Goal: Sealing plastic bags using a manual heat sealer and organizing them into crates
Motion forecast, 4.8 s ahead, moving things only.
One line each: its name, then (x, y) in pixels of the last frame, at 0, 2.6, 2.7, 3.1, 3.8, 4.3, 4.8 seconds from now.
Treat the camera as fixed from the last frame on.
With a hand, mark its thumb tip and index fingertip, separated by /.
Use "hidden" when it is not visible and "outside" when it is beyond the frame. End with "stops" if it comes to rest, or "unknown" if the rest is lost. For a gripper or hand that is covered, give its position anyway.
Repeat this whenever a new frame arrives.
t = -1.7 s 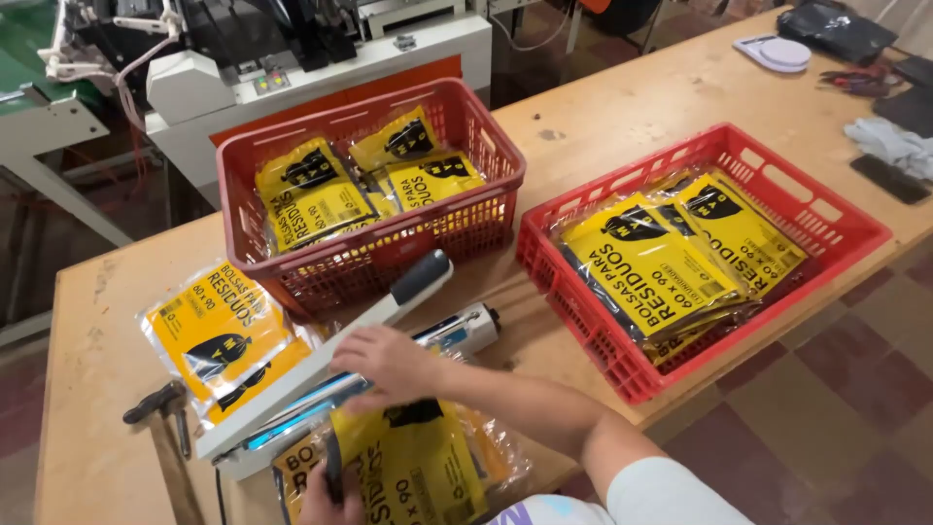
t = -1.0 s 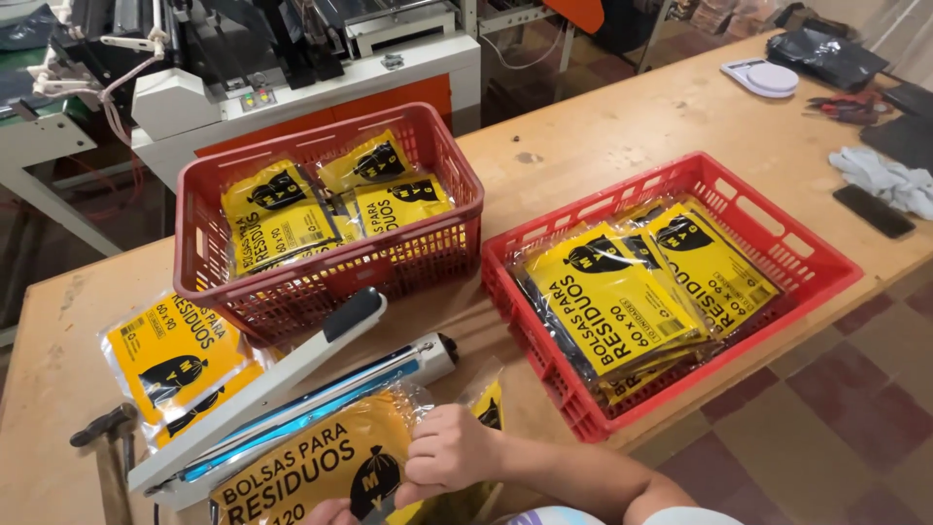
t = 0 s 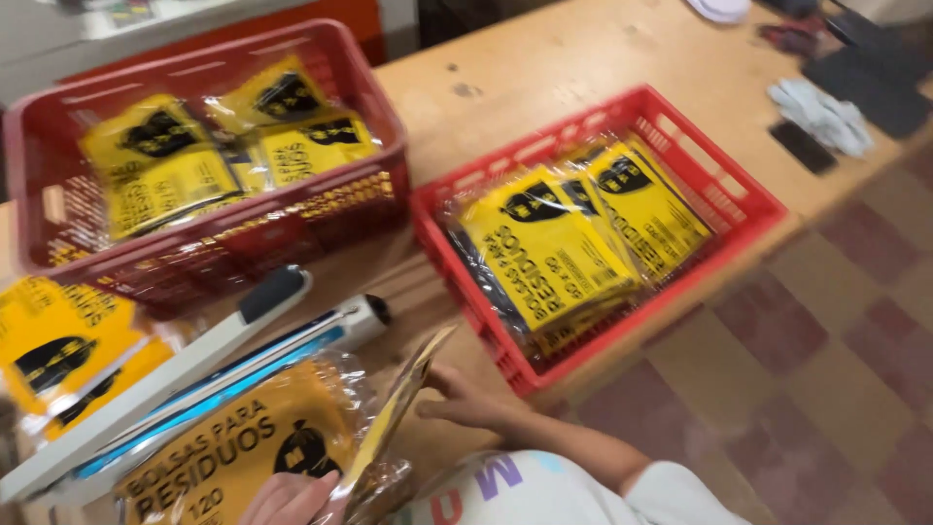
yellow 60x90 trash bag pack: (386, 430) (566, 259) stops
yellow 60x90 trash bag pack: (313, 152) (278, 64) (321, 132) (322, 454) (227, 506) (273, 497) (272, 488)
right hand: (415, 410)/(403, 383) (346, 132)/(369, 129) (376, 201)/(393, 182) (342, 477)/(350, 451) (278, 512)/(281, 460) (307, 384)/(318, 381) (239, 378)/(254, 379)

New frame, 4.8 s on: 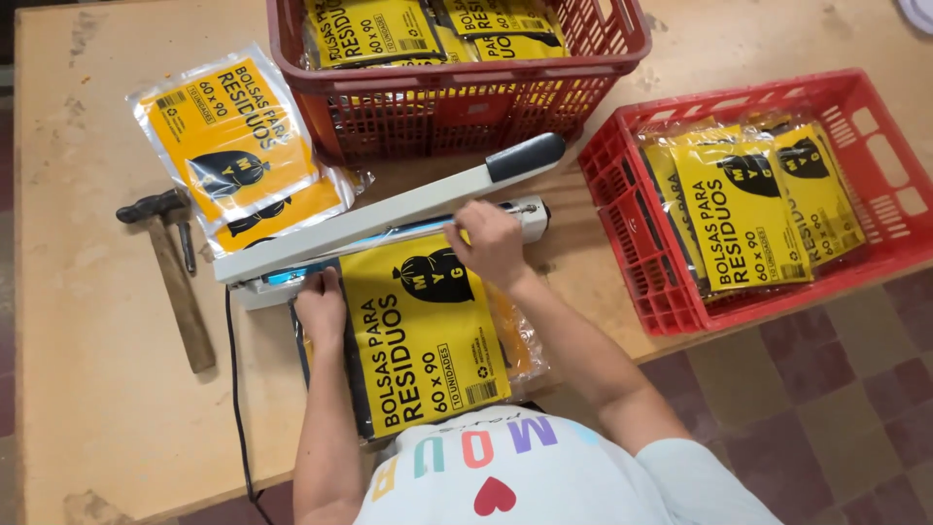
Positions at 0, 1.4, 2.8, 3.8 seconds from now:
white manual heat sealer with hinged arm: (391, 216) (384, 239) (398, 220) (398, 220)
yellow 60x90 trash bag pack: (423, 335) (425, 335) (522, 301) (773, 199)
left hand: (332, 270)/(337, 278) (359, 297)/(358, 298) (429, 275)/(433, 271) (443, 297)/(448, 296)
right hand: (445, 226)/(459, 231) (395, 217)/(431, 212) (564, 288)/(560, 288) (840, 155)/(855, 142)

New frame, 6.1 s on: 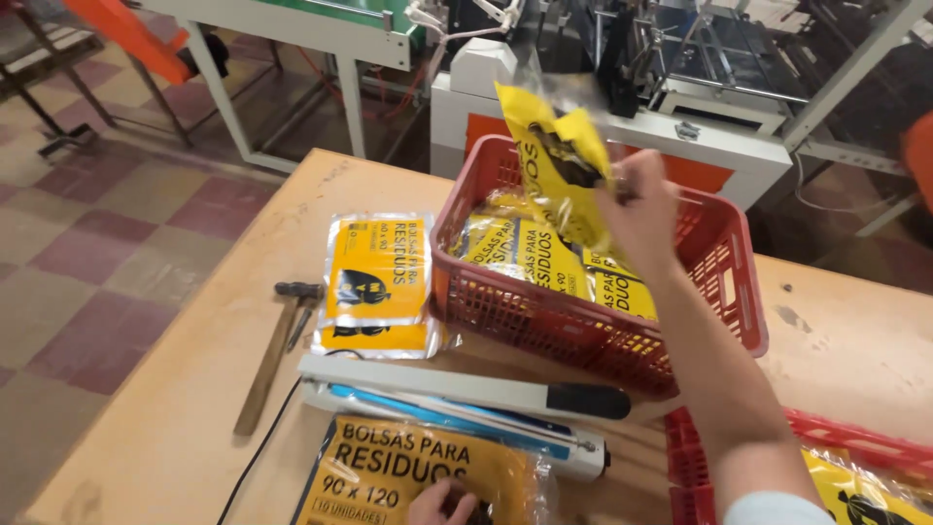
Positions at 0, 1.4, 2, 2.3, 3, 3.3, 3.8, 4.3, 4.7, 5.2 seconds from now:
yellow 60x90 trash bag pack: (561, 168) outside outside (428, 524) (430, 518) (431, 518) (423, 513) (425, 513) (422, 520) outside
left hand: (473, 498)/(465, 498) (345, 470)/(348, 482) (384, 434)/(386, 432) (383, 422)/(385, 428) (376, 419)/(377, 421) (378, 417)/(380, 426) (389, 429)/(389, 437) (393, 438)/(394, 442) (396, 446)/(393, 451) (395, 463)/(390, 467)
right hand: (603, 173)/(614, 176) outside/(500, 511) (518, 445)/(519, 444) (521, 437)/(527, 438) (462, 372)/(489, 375) (458, 387)/(484, 400) (451, 391)/(485, 382) (453, 389)/(486, 383) (453, 389)/(486, 383) (451, 391)/(471, 380)

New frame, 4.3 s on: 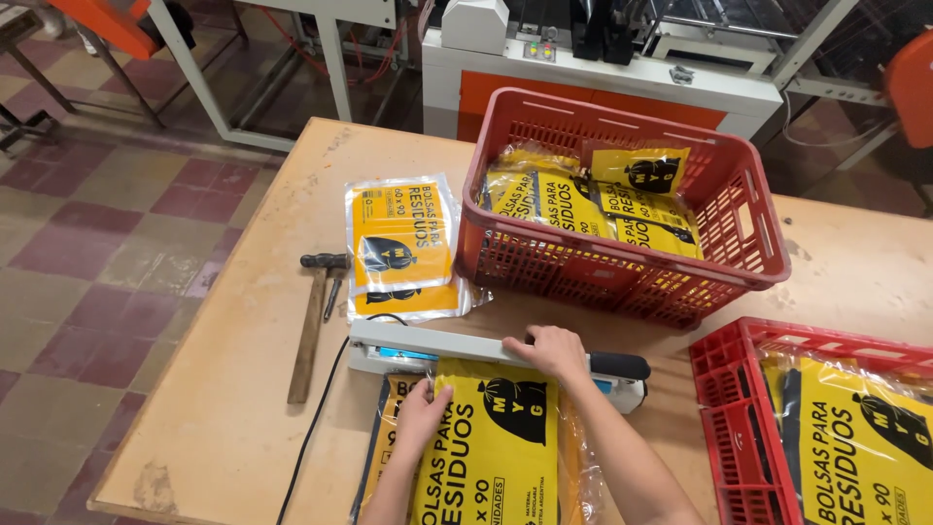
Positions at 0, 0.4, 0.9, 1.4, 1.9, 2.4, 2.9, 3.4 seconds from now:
yellow 60x90 trash bag pack: (488, 452) (487, 456) (491, 457) (488, 503) outside (614, 520) (562, 504) (913, 451)
left hand: (451, 388)/(450, 393) (456, 395)/(451, 400) (460, 409)/(455, 413) (482, 460)/(482, 463) outside/(585, 524) outside outside (540, 471)/(547, 480)
right hand: (503, 339)/(528, 332) (502, 339)/(528, 332) (506, 339)/(522, 328) (488, 459)/(520, 462) outside (741, 489)/(746, 495) (638, 488)/(638, 473) outside

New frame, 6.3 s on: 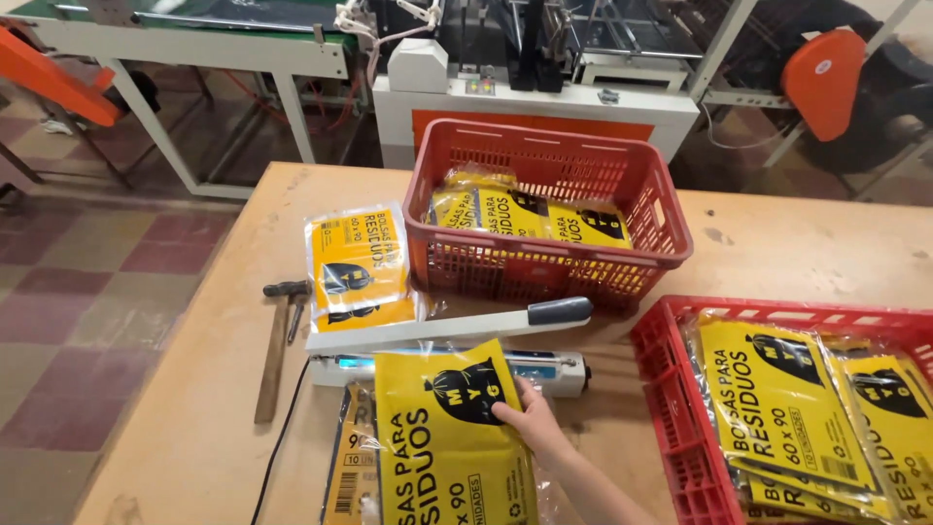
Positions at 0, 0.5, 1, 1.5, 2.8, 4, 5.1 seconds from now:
white manual heat sealer with hinged arm: (446, 332) (446, 332) (446, 332) (439, 344) (436, 356) (452, 343) (452, 343)
yellow 60x90 trash bag pack: (452, 440) (453, 457) (451, 458) (448, 455) (450, 442) (496, 512) (533, 489)
left hand: (390, 489)/(417, 467) (407, 397)/(401, 396) (392, 376)/(395, 381) (388, 378)/(392, 387) (410, 387)/(401, 392) (457, 460)/(462, 461) (432, 518)/(426, 508)
right hand: (491, 407)/(499, 380) (493, 393)/(502, 388) (515, 377)/(523, 387) (450, 320)/(473, 323) (446, 339)/(478, 350) (472, 474)/(500, 464) (621, 482)/(619, 463)

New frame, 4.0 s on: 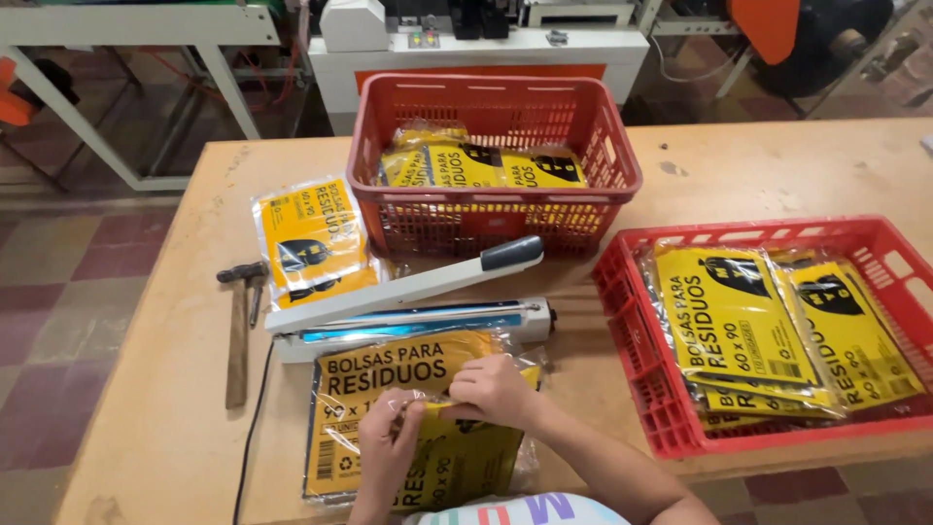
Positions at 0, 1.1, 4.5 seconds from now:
yellow 60x90 trash bag pack: (466, 445) (515, 419) (697, 284)
left hand: (422, 403)/(430, 404) (415, 463)/(408, 456) unknown
right hand: (439, 414)/(466, 402) (588, 404)/(585, 388) (435, 448)/(412, 426)

